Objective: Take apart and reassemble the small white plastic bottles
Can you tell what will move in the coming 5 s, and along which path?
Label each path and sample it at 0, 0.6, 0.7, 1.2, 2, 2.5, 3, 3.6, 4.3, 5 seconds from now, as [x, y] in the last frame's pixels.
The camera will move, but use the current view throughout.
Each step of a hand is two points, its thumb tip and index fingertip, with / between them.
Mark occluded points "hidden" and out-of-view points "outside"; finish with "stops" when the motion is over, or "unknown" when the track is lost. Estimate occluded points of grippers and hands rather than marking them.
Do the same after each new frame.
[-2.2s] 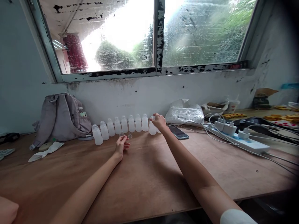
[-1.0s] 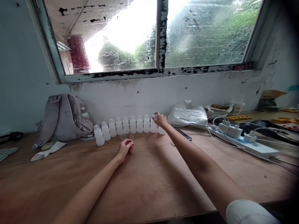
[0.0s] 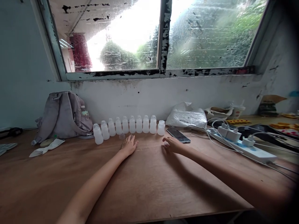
white screw ring: [165, 143] [135, 143] [134, 143] [135, 144] [133, 146] [132, 145] [132, 145] [131, 143] [133, 144] [134, 142]
left hand: [138, 141]/[135, 136] [138, 152]/[139, 150] [137, 151]/[138, 152] [134, 150]/[134, 149] [135, 150]/[134, 144] [135, 147]/[133, 142] [135, 148]/[132, 143] [130, 141]/[133, 140] [133, 147]/[135, 142] [133, 148]/[135, 140]
right hand: [165, 145]/[162, 142] [134, 143]/[132, 138] [135, 145]/[133, 141] [135, 144]/[134, 142] [135, 141]/[136, 145] [134, 139]/[136, 143] [133, 139]/[135, 144] [134, 141]/[132, 141] [135, 144]/[135, 143] [135, 142]/[136, 141]

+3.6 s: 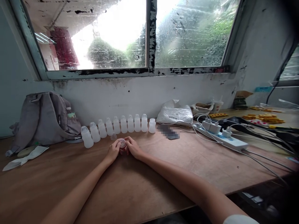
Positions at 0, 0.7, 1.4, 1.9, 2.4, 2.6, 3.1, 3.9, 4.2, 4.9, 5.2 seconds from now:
white plastic baby bottle: [152, 126] [152, 126] [152, 126] [152, 126] [152, 126] [152, 126] [152, 126] [131, 143] [132, 142] [131, 144] [131, 145]
clear silicone nipple: [122, 144] hidden hidden hidden [123, 144] [119, 141] [119, 142] [117, 142] hidden hidden hidden
left hand: [121, 142]/[124, 140] [125, 148]/[127, 142] [125, 148]/[127, 140] [123, 148]/[124, 144] [125, 143]/[125, 142] [120, 140]/[120, 141] [121, 140]/[120, 141] [118, 139]/[119, 143] [119, 139]/[119, 140] [118, 138]/[118, 144] [118, 139]/[119, 144]
right hand: [125, 142]/[124, 141] [127, 145]/[127, 143] [127, 143]/[128, 141] [127, 145]/[127, 144] [126, 144]/[126, 141] [132, 140]/[130, 136] [148, 129]/[155, 124] [134, 148]/[132, 139] [134, 147]/[132, 138] [133, 149]/[132, 139] [133, 150]/[131, 140]

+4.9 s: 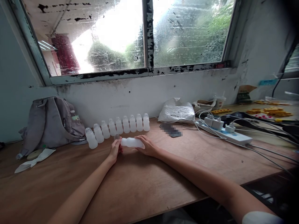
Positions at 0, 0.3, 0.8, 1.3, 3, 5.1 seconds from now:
white plastic baby bottle: [135, 143] [134, 144] [135, 143] [136, 145] [139, 138] hidden
white screw ring: [124, 142] [123, 142] [124, 141] [127, 143] [130, 136] hidden
clear silicone nipple: hidden hidden hidden [123, 143] [127, 135] hidden
left hand: [121, 138]/[122, 144] [121, 139]/[122, 144] [121, 140]/[122, 138] [124, 141]/[124, 138] [116, 134]/[116, 132] [146, 139]/[147, 133]
right hand: [137, 148]/[135, 138] [136, 149]/[134, 139] [136, 148]/[135, 138] [138, 139]/[138, 144] [143, 133]/[142, 137] unknown

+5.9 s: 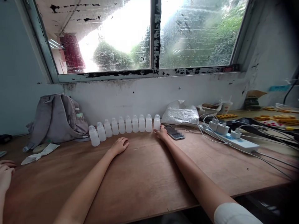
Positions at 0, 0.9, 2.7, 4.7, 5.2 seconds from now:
white plastic baby bottle: [94, 137] [94, 137] [135, 126] [137, 127] [138, 127]
clear bottle cap: hidden hidden [121, 134] [117, 140] [117, 140]
left hand: [129, 143]/[129, 140] [112, 122]/[111, 117] [122, 128]/[124, 132] [126, 133]/[124, 134] [123, 127]/[124, 134]
right hand: [154, 130]/[158, 126] [155, 126]/[160, 119] [141, 115]/[140, 121] [143, 118]/[142, 123] [145, 118]/[144, 124]

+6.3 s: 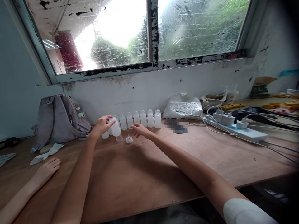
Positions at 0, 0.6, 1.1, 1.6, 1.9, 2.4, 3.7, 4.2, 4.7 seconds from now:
white plastic baby bottle: [115, 127] [97, 137] stops
white screw ring: [129, 140] [128, 140] [129, 140] [130, 142] [131, 138] [135, 137] [136, 134] stops
clear silicone nipple: [129, 137] [129, 137] [129, 137] [132, 136] [133, 135] [136, 134] [153, 130] stops
left hand: [115, 120]/[113, 117] [97, 131]/[95, 129] [98, 131]/[96, 127] [109, 121]/[108, 118] [132, 136]/[132, 132] [124, 145]/[121, 141] [138, 141]/[138, 134] unknown
right hand: [131, 125]/[131, 128] [129, 139]/[129, 136] [129, 139]/[130, 137] [131, 141]/[132, 141] [133, 137]/[133, 137] [137, 133]/[137, 134] [152, 132]/[153, 130] [151, 130]/[152, 128] [150, 128]/[152, 123]

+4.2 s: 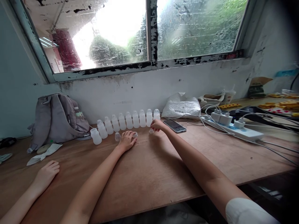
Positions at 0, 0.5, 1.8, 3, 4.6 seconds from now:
white plastic baby bottle: [102, 130] [102, 130] [135, 121] [131, 128] [129, 137]
right hand: [150, 129]/[151, 128] [148, 128]/[151, 122] [135, 128]/[135, 120] [132, 118]/[132, 121] [129, 119]/[137, 124]

